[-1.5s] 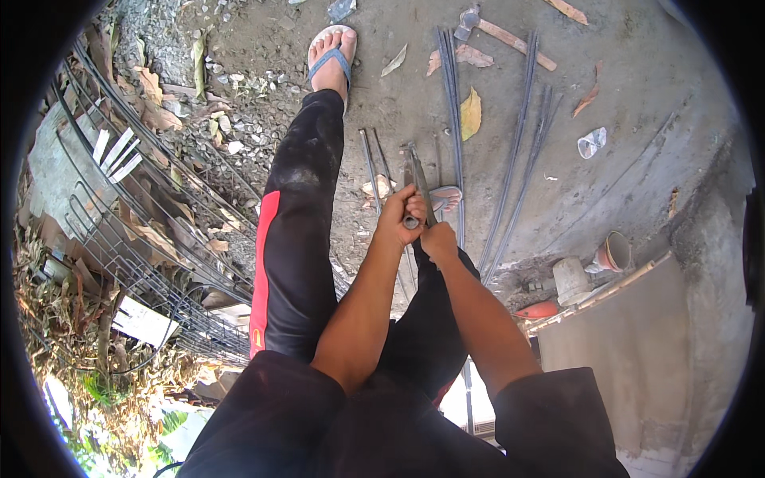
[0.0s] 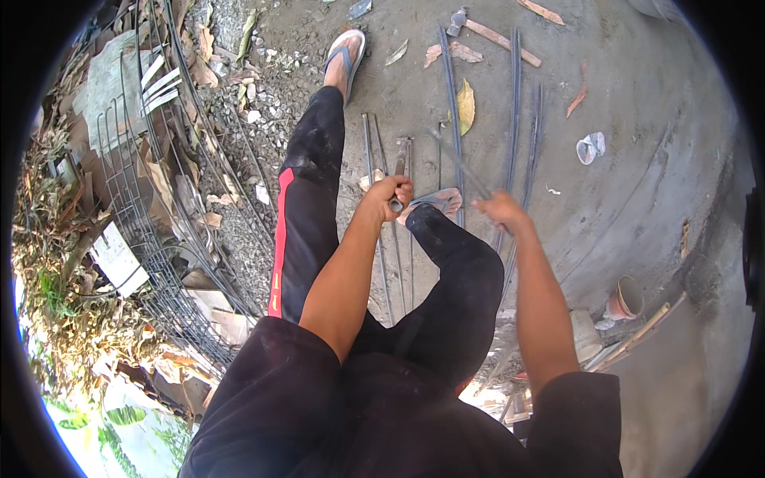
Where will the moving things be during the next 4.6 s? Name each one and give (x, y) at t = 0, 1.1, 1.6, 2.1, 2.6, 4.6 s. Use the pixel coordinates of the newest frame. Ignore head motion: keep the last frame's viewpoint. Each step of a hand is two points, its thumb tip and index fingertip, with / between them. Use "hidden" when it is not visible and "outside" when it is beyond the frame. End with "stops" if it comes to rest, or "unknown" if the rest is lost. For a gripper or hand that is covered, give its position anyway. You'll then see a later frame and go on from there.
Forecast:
rusty pipe-handled rebar bending key: (400, 173) (383, 207) (314, 185) (296, 149) (312, 142) (351, 161)
gray steel pipe: (471, 177) (381, 330) (363, 301) (406, 187) (414, 170) (364, 218)
left hand: (407, 176)/(407, 182) (380, 238)/(381, 230) (312, 197)/(319, 192) (286, 143)/(295, 145) (303, 134)/(306, 136) (364, 156)/(366, 156)
right hand: (472, 202)/(481, 213) (357, 352)/(356, 359) (348, 323)/(349, 331) (385, 214)/(386, 223) (403, 197)/(409, 198) (335, 227)/(324, 229)

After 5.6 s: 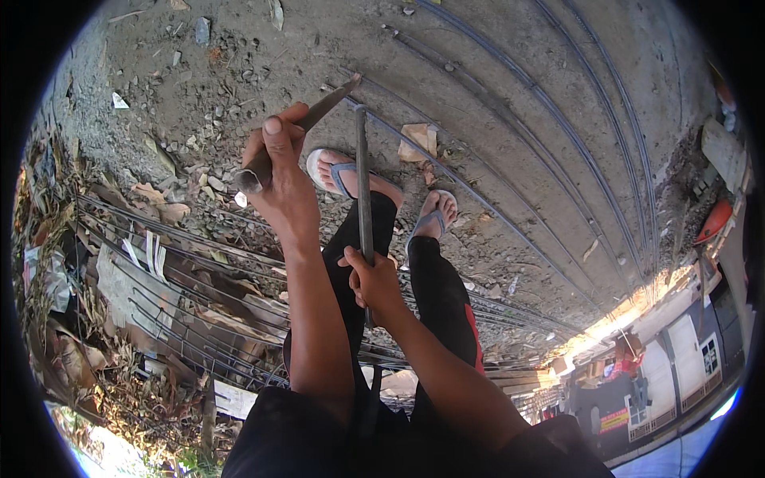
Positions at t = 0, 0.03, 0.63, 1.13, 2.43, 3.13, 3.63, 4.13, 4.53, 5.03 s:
rusty pipe-handled rebar bending key: (306, 122) (298, 122) (308, 125) (300, 130) (308, 137) (350, 127) (337, 117) (301, 80) (305, 84) (296, 84)
gray steel pipe: (365, 209) (360, 209) (356, 207) (453, 82) (438, 87) (437, 80) (444, 77) (417, 172) (399, 220) (438, 331)
long thin steel rebar: (493, 170) (488, 167) (487, 172) (508, 181) stops
left hand: (265, 120)/(297, 130) (262, 121)/(295, 131) (283, 119)/(308, 116) (266, 132)/(298, 140) (292, 155)/(317, 167) (355, 148)/(357, 155) (306, 123)/(329, 134) (245, 73)/(269, 72) (259, 70)/(281, 71) (265, 66)/(287, 78)
right hand: (345, 248)/(342, 266) (343, 248)/(341, 266) (340, 248)/(338, 266) (453, 133)/(463, 134) (446, 134)/(461, 132) (445, 127)/(460, 128) (448, 127)/(462, 127) (410, 248)/(416, 254) (389, 297)/(392, 312) (434, 373)/(439, 380)

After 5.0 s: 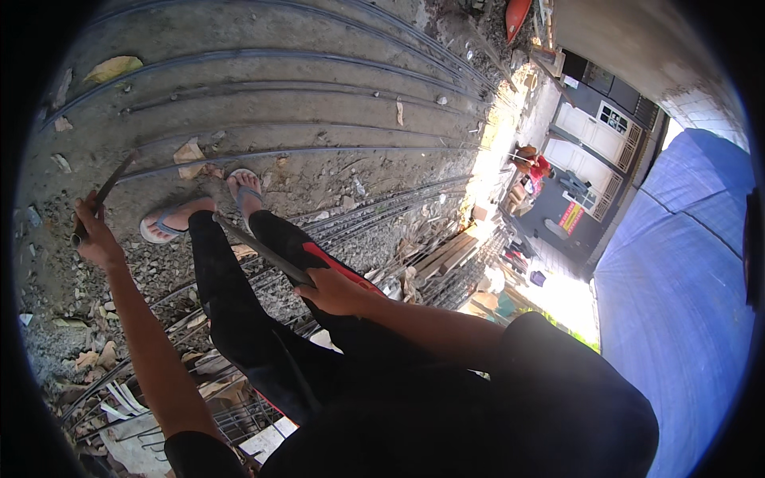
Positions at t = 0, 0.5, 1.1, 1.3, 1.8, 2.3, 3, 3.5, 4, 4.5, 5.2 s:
rusty pipe-handled rebar bending key: (99, 198) (104, 198) (106, 193) (108, 190) (105, 192) (104, 192) (100, 210) (106, 205) (100, 209) (133, 188) (129, 197)
gray steel pipe: (273, 258) (278, 252) (284, 250) (286, 246) (288, 243) (285, 242) (286, 246) (279, 216) (227, 153) (110, 140) (107, 145)
left hand: (80, 204)/(94, 199) (82, 203)/(94, 198) (83, 203)/(92, 194) (84, 201)/(92, 193) (79, 205)/(87, 199) (78, 208)/(87, 202) (80, 215)/(89, 206) (93, 195)/(106, 194) (92, 195)/(105, 195) (132, 173)/(132, 175) (124, 180)/(130, 187)
right hand: (295, 286)/(309, 289) (295, 282)/(308, 289) (300, 281)/(313, 293) (302, 280)/(315, 292) (304, 276)/(317, 288) (303, 275)/(314, 288) (306, 278)/(318, 289) (291, 245)/(304, 265) (246, 184)/(246, 174) (140, 121)/(126, 112) (131, 120)/(121, 120)

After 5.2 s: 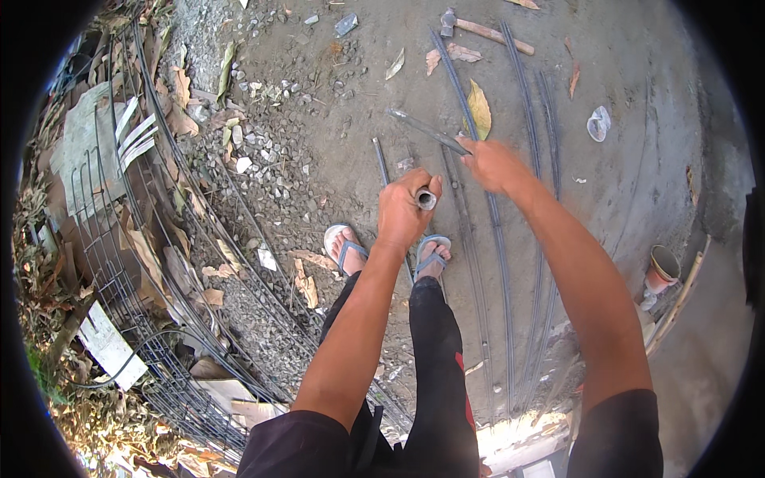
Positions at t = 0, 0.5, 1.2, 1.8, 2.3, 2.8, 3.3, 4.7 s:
rusty pipe-handled rebar bending key: (417, 186) (405, 138) (408, 146) (419, 163) (419, 151) (424, 151) (421, 161) (428, 149)
gray steel pipe: (442, 137) (475, 163) (487, 120) (465, 133) (499, 155) (423, 96) (415, 120) (417, 94)
left hand: (439, 181)/(427, 187) (418, 114)/(416, 131) (410, 108)/(406, 124) (426, 113)/(428, 131) (426, 95)/(426, 111) (440, 89)/(444, 93) (427, 103)/(430, 110) (435, 87)/(437, 94)
right hand: (471, 167)/(464, 150) (478, 150)/(463, 150) (541, 86)/(529, 88) (496, 86)/(486, 102) (547, 133)/(526, 147) outside/(440, 6) (469, 26)/(439, 45) outside/(439, 12)

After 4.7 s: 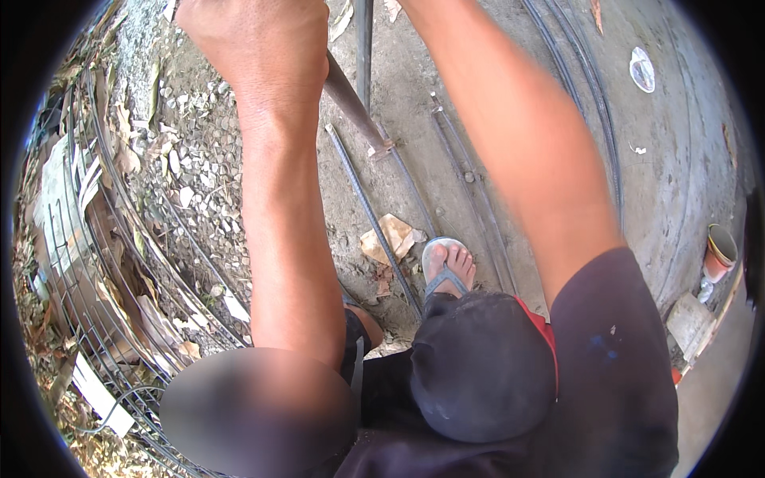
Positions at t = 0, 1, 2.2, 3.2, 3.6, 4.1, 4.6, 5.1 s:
rusty pipe-handled rebar bending key: (335, 81) (320, 75) hidden (383, 118) (387, 106) (380, 92) (369, 48) (356, 2)
gray steel pipe: (363, 42) (328, 57) hidden (392, 53) (388, 51) (382, 47) (406, 82) (539, 106)

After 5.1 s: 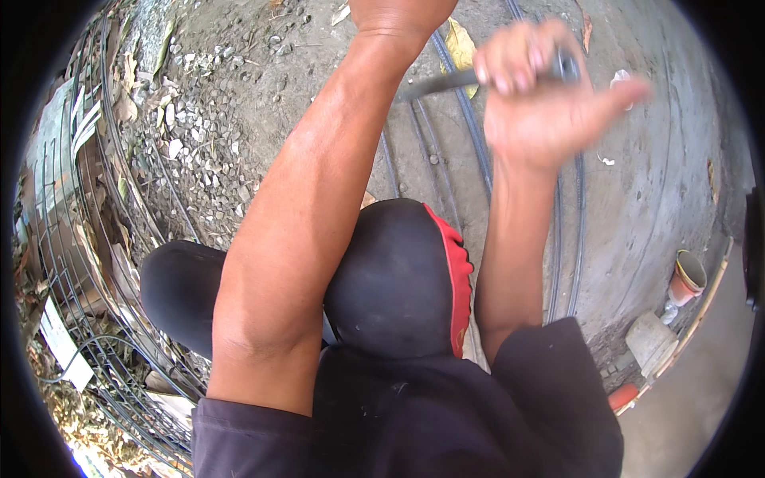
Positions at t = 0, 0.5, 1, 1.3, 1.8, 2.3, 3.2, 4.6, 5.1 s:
rusty pipe-handled rebar bending key: outside outside (345, 53) (339, 74) (328, 85) (361, 147) (90, 194) (104, 244) (112, 252)
gray steel pipe: (472, 76) (423, 131) (424, 194) (402, 178) (390, 203) (442, 183) outside (298, 391) (256, 403)
long thin steel rebar: (393, 185) (386, 184) (479, 321) (380, 173) (425, 396) (414, 321) (476, 307) stops
left hand: outside outside (353, 14)/(344, 49) (343, 56)/(351, 64) (331, 88)/(340, 87) (375, 160)/(379, 174) (84, 242)/(86, 252) (95, 318)/(97, 309) (101, 307)/(111, 302)
right hand: (637, 76)/(545, 73) (443, 100)/(421, 105) (412, 237)/(429, 242) (408, 231)/(428, 253) (392, 263)/(404, 277) (446, 250)/(465, 277) outside (279, 399)/(278, 404) (237, 425)/(236, 422)

